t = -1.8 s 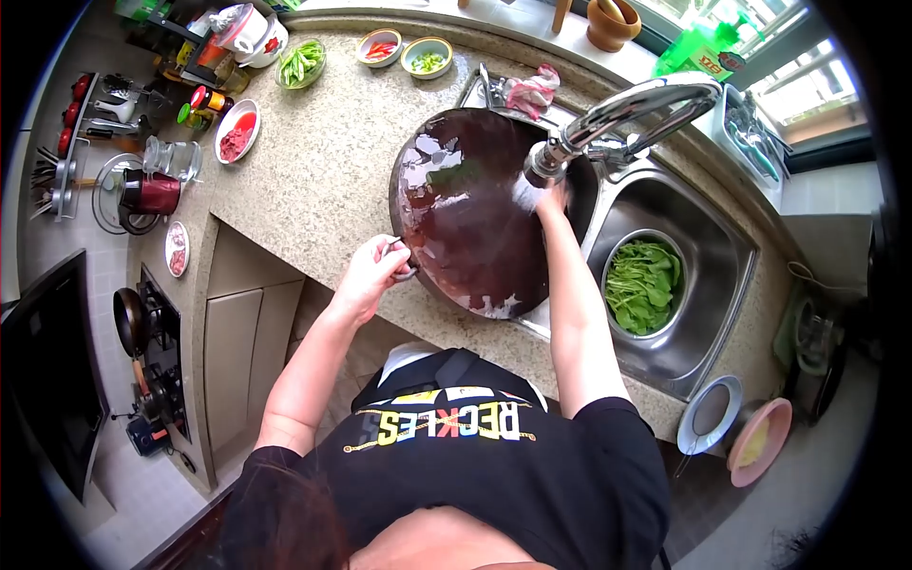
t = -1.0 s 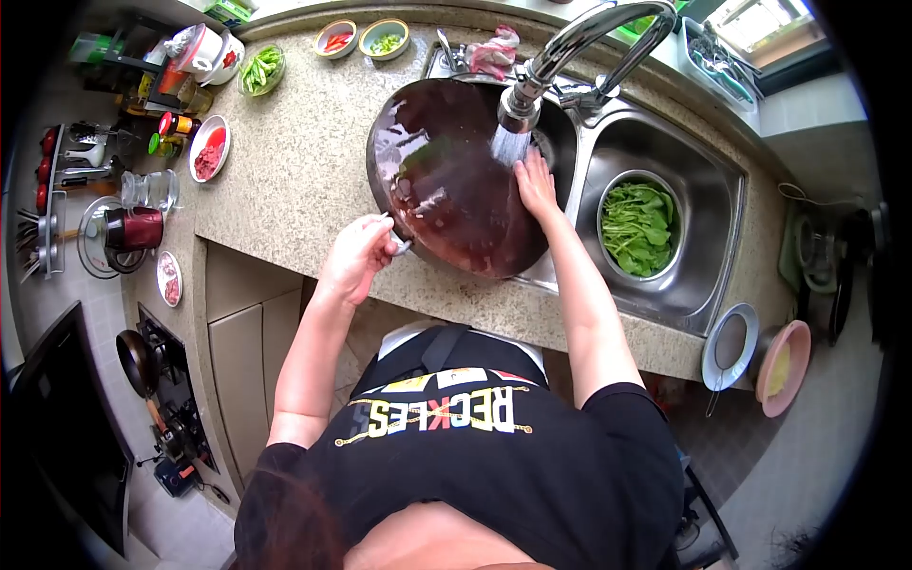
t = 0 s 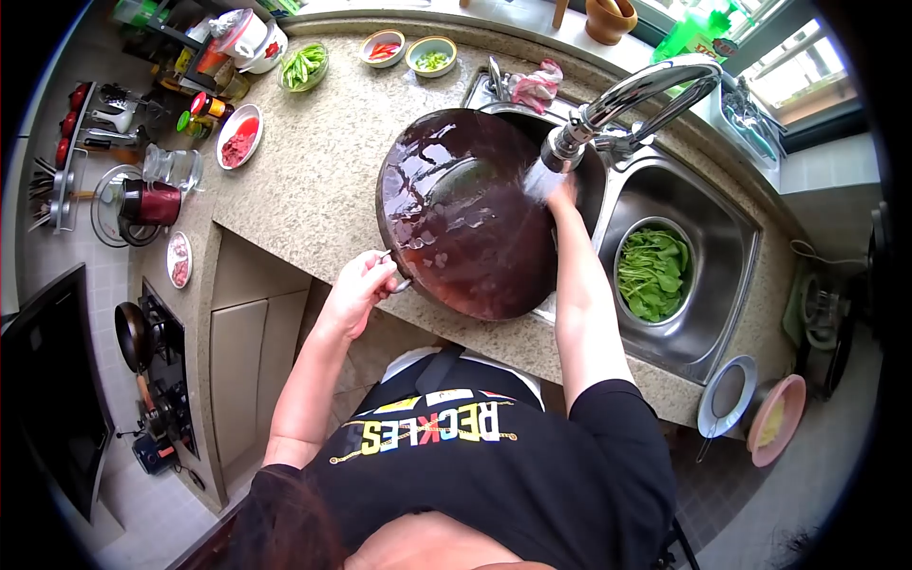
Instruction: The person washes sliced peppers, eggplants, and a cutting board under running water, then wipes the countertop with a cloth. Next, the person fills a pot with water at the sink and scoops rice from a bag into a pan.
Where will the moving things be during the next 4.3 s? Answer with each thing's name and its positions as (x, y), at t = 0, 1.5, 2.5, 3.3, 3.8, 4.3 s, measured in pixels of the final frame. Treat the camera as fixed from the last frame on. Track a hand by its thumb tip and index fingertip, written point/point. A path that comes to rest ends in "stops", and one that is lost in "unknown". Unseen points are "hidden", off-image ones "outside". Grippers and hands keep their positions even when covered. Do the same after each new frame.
round dark wooden cutting board: (469, 214) (481, 206) stops
left hand: (393, 264)/(390, 269) (410, 235)/(408, 239) (406, 240)/(408, 243) (402, 237)/(402, 244) (406, 234)/(405, 245) (401, 239)/(406, 245)
right hand: (546, 155)/(558, 160) (456, 128)/(463, 104) (537, 231)/(552, 206) (482, 149)/(492, 121) (587, 113)/(577, 108) (530, 99)/(531, 70)

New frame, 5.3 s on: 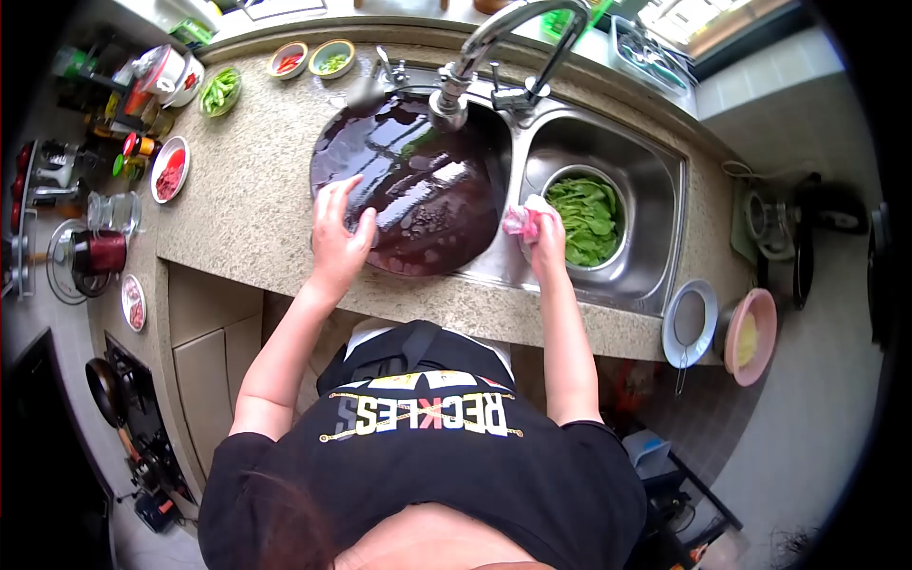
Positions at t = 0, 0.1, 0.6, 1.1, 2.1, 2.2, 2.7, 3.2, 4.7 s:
pink and white cloth: (522, 222) (522, 216) (522, 210) (547, 231) (550, 234) (550, 228) (541, 202) (533, 224) hidden
chrome gooseneck faucet spout: (499, 26) (499, 26) (499, 26) (476, 47) (611, 106) (611, 106) (611, 106) (602, 122) (586, 104)
steel bowl of leafy greens: (586, 218) (586, 218) (586, 218) (609, 227) stops
left hand: (367, 212)/(359, 180) (412, 222)/(412, 192) (441, 134)/(415, 85) (476, 117)/(464, 85) (490, 83)/(499, 64) (485, 89)/(490, 76) (554, 165)/(565, 121) (599, 199)/(598, 172) (600, 199)/(603, 166)
right hand: (540, 212)/(535, 203) (534, 204)/(526, 200) (533, 208)/(541, 202) (554, 232)/(566, 219) (553, 228)/(553, 230) (553, 221)/(555, 224) (538, 178)/(536, 180) (537, 204)/(537, 198) (544, 192)/(546, 190)

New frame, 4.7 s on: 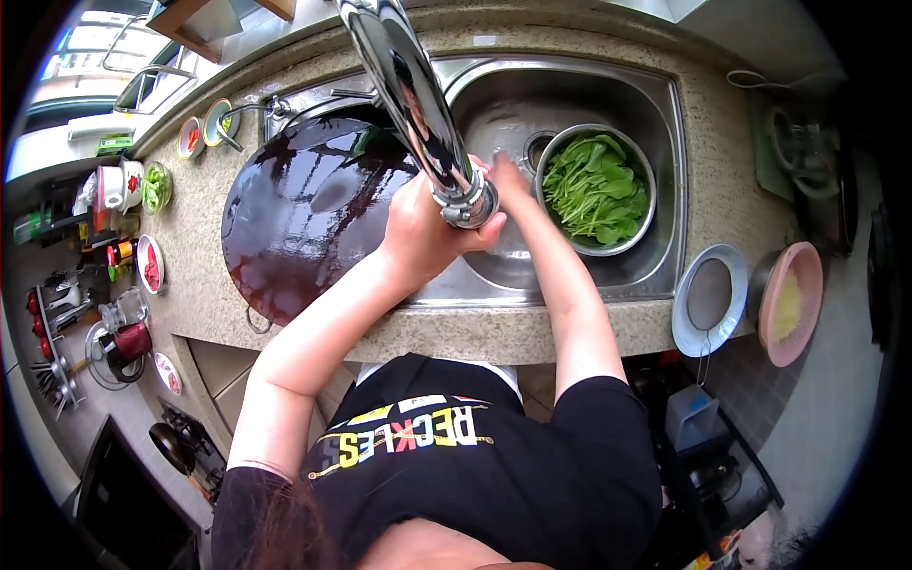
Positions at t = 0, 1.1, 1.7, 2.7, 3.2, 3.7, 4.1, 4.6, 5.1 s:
pink and white cloth: hidden (473, 199) (485, 227) (475, 228) (469, 225) (482, 229) (471, 227) (484, 224) (494, 223)
chrome gooseneck faucet spout: (406, 93) (436, 81) stops
left hand: (497, 217)/(477, 173) (464, 173)/(492, 189) (462, 145)/(474, 144) (359, 112)/(327, 105) (383, 116)/(369, 96) (474, 201)/(490, 201) (488, 220)/(497, 212) (490, 218)/(483, 212) (479, 243)/(476, 240)
right hand: (493, 172)/(497, 167) (456, 207)/(465, 200) (495, 263)/(497, 256) (481, 210)/(484, 206) (477, 205)/(470, 211) (497, 198)/(488, 188) (472, 203)/(462, 192) (455, 180)/(456, 176) (496, 198)/(489, 207)

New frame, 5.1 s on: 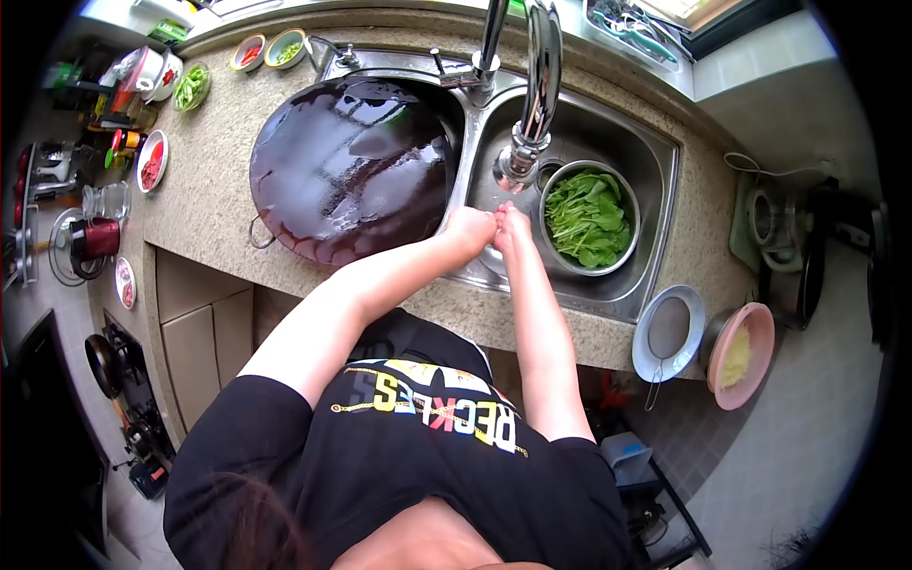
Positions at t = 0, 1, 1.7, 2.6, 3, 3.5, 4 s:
pink and white cloth: (500, 217) (242, 336) (201, 210) (177, 128) (174, 175) (141, 196) (195, 139)
left hand: (485, 228)/(482, 225) (265, 325)/(270, 317) (195, 292)/(199, 287) (188, 227)/(193, 221) (156, 216)/(160, 211) (149, 192)/(153, 190) (144, 190)/(146, 186)
right hand: (506, 199)/(498, 204) (292, 300)/(297, 302) (226, 199)/(235, 174) (196, 138)/(205, 112) (208, 170)/(200, 156) (169, 205)/(165, 190) (218, 150)/(224, 129)

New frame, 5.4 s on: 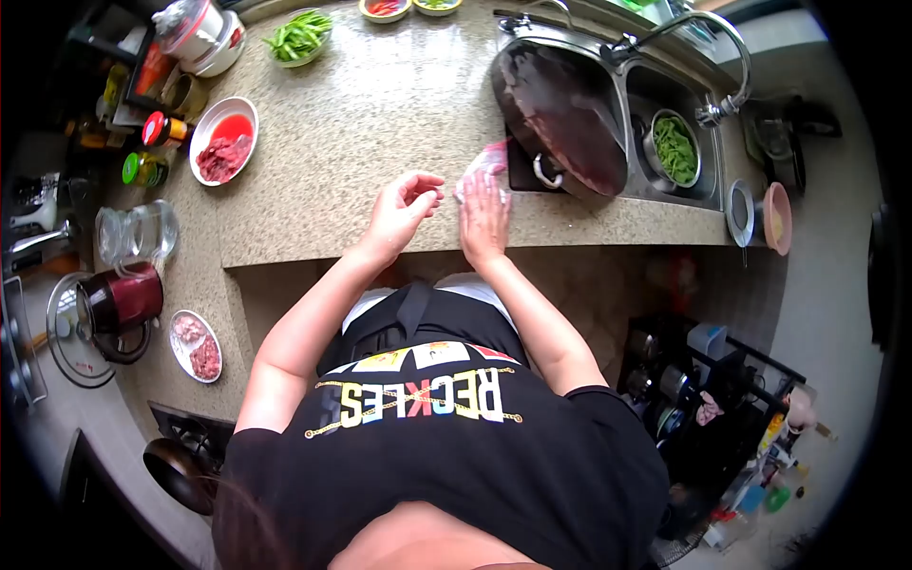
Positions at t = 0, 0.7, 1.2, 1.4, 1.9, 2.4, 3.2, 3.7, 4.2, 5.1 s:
round dark wooden cutting board: (559, 117) (571, 119) (553, 123) (501, 117) (433, 128) (422, 126) (401, 119) stops
pink and white cloth: (486, 167) (627, 209) (645, 204) (649, 202) (657, 213) stops
cleaver with dark handle: hidden hidden hidden hidden (550, 110) (550, 110) (540, 113) (560, 95) (442, 102) (431, 108)
left hand: (435, 192)/(443, 184) (554, 139)/(550, 149) (502, 99)/(502, 106) (407, 101)/(413, 107) (318, 150)/(326, 157) (317, 142)/(316, 155) (337, 174)/(320, 166) (468, 185)/(449, 168) (478, 185)/(465, 167) (577, 151)/(552, 141)
right hand: (466, 206)/(470, 178) (654, 220)/(656, 198) (662, 225)/(673, 205) (659, 224)/(678, 201) (537, 176)/(549, 152) (498, 163)/(529, 143) (563, 158)/(567, 153) (591, 163)/(590, 145) (488, 174)/(498, 148) (573, 147)/(587, 137)

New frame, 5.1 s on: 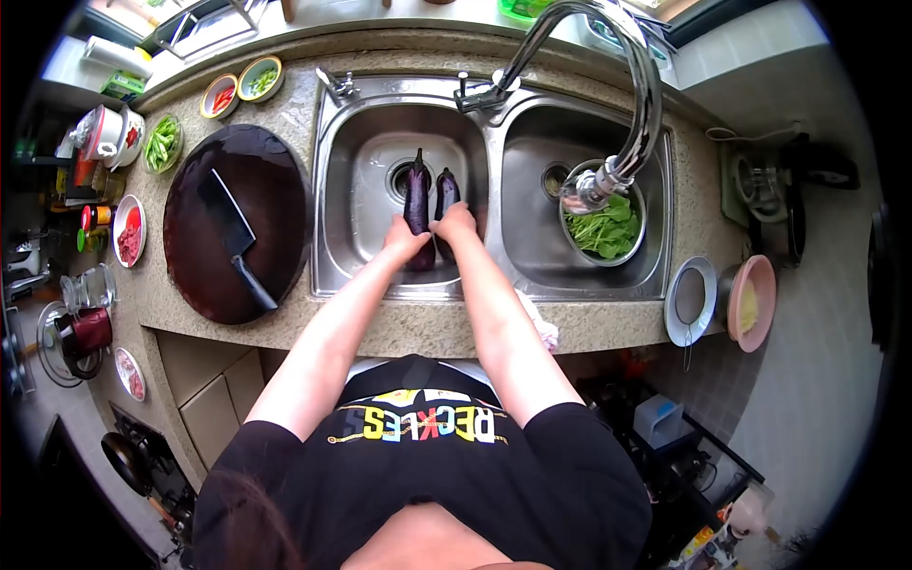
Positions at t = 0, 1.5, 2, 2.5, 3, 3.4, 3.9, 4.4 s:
long purple eggplant: (418, 204) (529, 210) hidden hidden hidden hidden hidden hidden
shorter dark purple eggplant: (447, 202) (537, 221) (526, 267) hidden hidden hidden hidden hidden
glass pot lid with black knob: hidden hidden (178, 534) (178, 534) (178, 534) (177, 534) (169, 510) (240, 542)
left hand: (427, 234)/(402, 221) (520, 227)/(525, 204) (324, 381)/(310, 364) (292, 511)/(282, 507) (289, 539)/(284, 537) (281, 553)/(279, 552) (280, 567)/(278, 566) (266, 563)/(264, 561)
right hand: (430, 226)/(461, 208) (532, 239)/(539, 219) (467, 276)/(458, 246) (282, 490)/(270, 488) (218, 554)/(216, 553) (191, 561)/(186, 559) (180, 550)/(175, 546) outside/(234, 569)

